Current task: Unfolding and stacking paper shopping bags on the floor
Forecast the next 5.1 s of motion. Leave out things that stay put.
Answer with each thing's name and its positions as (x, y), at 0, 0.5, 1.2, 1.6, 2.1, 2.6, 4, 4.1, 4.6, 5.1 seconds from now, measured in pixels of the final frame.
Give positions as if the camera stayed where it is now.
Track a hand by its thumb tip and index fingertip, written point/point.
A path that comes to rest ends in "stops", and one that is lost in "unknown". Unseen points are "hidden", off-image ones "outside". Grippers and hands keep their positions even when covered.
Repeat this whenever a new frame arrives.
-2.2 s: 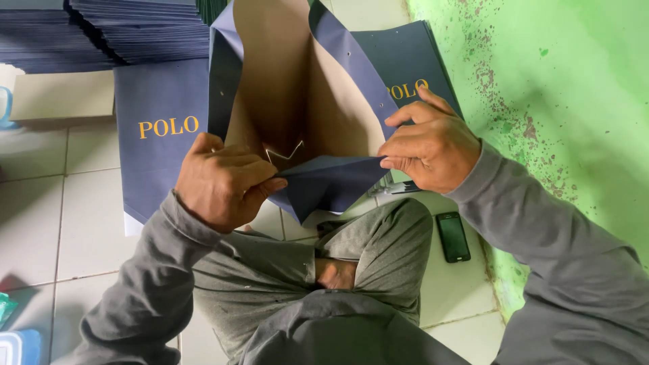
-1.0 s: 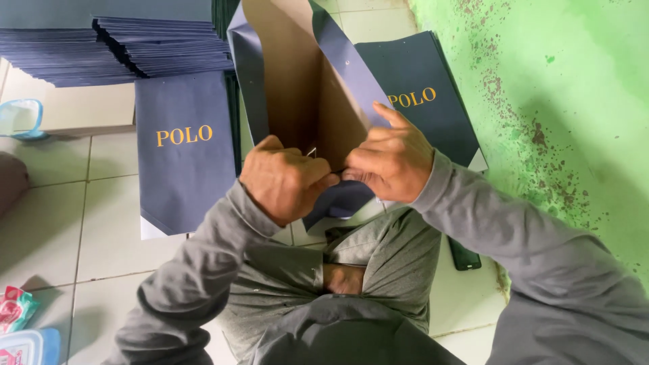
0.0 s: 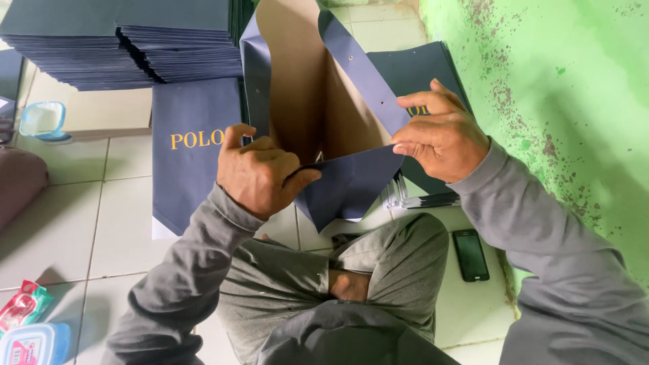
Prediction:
navy POLO paper shopping bag: (322, 124) (321, 109) (332, 104) (349, 121) (371, 130) (361, 131) (362, 125) (366, 120) (328, 133) (332, 128)
left hand: (315, 172)/(287, 174) (353, 171)/(336, 171) (346, 132)/(341, 137) (261, 126)/(300, 107) (324, 172)/(343, 151) (315, 175)/(299, 159) (339, 185)/(315, 165) (338, 193)/(313, 171) (340, 191)/(315, 177) (349, 207)/(326, 194)
right hand: (392, 145)/(396, 145) (369, 160)/(372, 124) (356, 131)/(346, 120) (420, 85)/(406, 99) (445, 112)/(401, 104) (425, 217)/(416, 145) (403, 163)/(400, 157) (405, 170)/(407, 163) (404, 176)/(397, 160) (386, 196)/(384, 181)

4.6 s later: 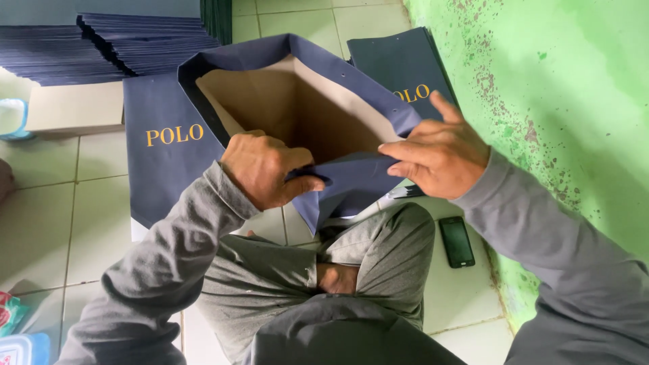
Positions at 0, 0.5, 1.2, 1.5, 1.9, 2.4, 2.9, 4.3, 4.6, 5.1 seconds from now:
navy POLO paper shopping bag: (309, 127) (312, 121) (298, 136) (301, 136) (306, 131) (277, 150) (273, 147) (300, 123) (305, 132) (311, 163)
left hand: (323, 188)/(297, 174) (333, 204)/(309, 191) (335, 212)/(319, 225) (346, 209)/(321, 222) (339, 230)/(313, 225) (323, 210)/(301, 205) (334, 210)/(313, 214) (284, 203)/(271, 200) (274, 190)/(259, 197) (247, 190)/(230, 189)
right hand: (389, 169)/(381, 153) (371, 190)/(369, 175) (354, 210)/(357, 210) (355, 198)/(361, 212) (355, 196)/(358, 202) (362, 203)/(376, 196) (349, 204)/(355, 197) (341, 191)/(343, 177) (338, 193)/(332, 173) (335, 180)/(337, 161)

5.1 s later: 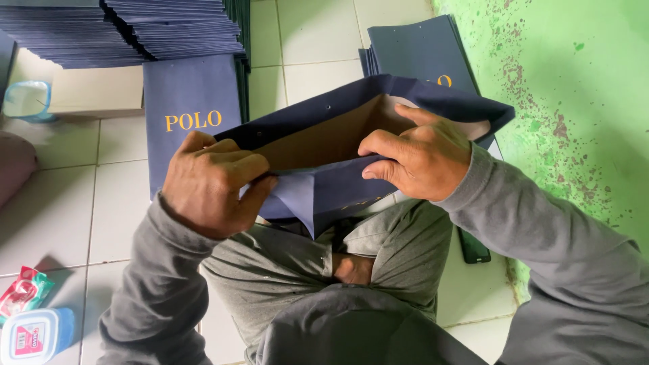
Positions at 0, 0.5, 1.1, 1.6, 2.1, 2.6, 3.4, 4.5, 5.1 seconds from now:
navy POLO paper shopping bag: (340, 152) (332, 143) (338, 145) (336, 142) (343, 157) (350, 154) (349, 134) (320, 132) (313, 121)
left hand: (276, 177)/(259, 176) (305, 156)/(294, 138) (274, 159)/(263, 145) (276, 167)/(259, 164) (235, 182)/(254, 195) (323, 198)/(310, 189) (328, 172)/(310, 174) (323, 183)/(313, 157) (264, 161)/(265, 169)
right hand: (363, 170)/(365, 151) (368, 150)/(364, 134) (386, 157)/(385, 146) (393, 180)/(397, 164) (408, 192)/(401, 191) (356, 174)/(356, 188) (327, 170)/(340, 174) (447, 134)/(441, 138) (431, 129)/(416, 112)

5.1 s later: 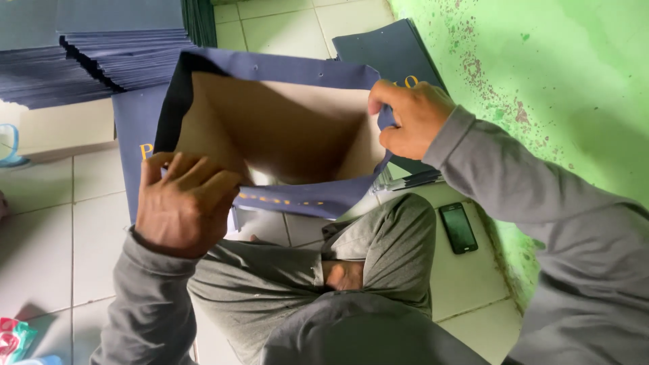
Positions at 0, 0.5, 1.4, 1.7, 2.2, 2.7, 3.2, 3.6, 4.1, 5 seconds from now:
navy POLO paper shopping bag: (279, 134) (277, 126) (283, 143) (300, 134) (301, 138) (301, 162) (300, 176) (307, 189) (311, 195) (305, 165)
left hand: (233, 178)/(235, 186) (369, 197)/(364, 201) (350, 203)/(342, 186) (299, 195)/(284, 191) (234, 228)/(180, 150) (250, 209)/(226, 168) (241, 192)/(217, 183) (261, 193)/(229, 172) (285, 178)/(272, 181) (244, 138)/(235, 138)
right hand: (394, 129)/(377, 115) (370, 123)/(344, 69) (378, 63)/(364, 52) (377, 59)/(376, 34) (426, 127)/(415, 60) (383, 173)/(380, 135) (375, 166)/(381, 159) (373, 163)/(393, 100) (347, 161)/(350, 150) (366, 107)/(378, 105)

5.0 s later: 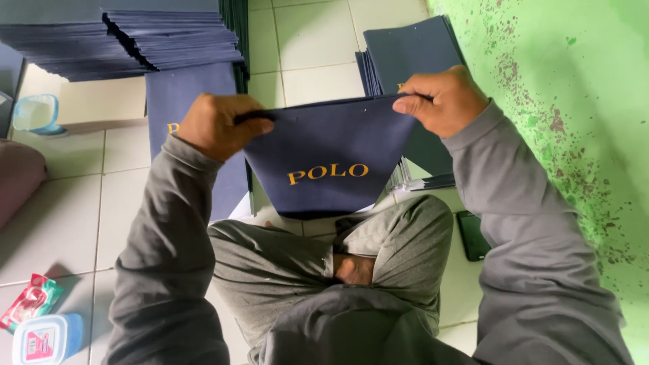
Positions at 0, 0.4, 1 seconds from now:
left hand: (270, 126)/(261, 125) (256, 119)/(259, 113) (246, 118)/(251, 108)
right hand: (394, 103)/(405, 102) (403, 103)/(406, 93) (401, 109)/(400, 86)

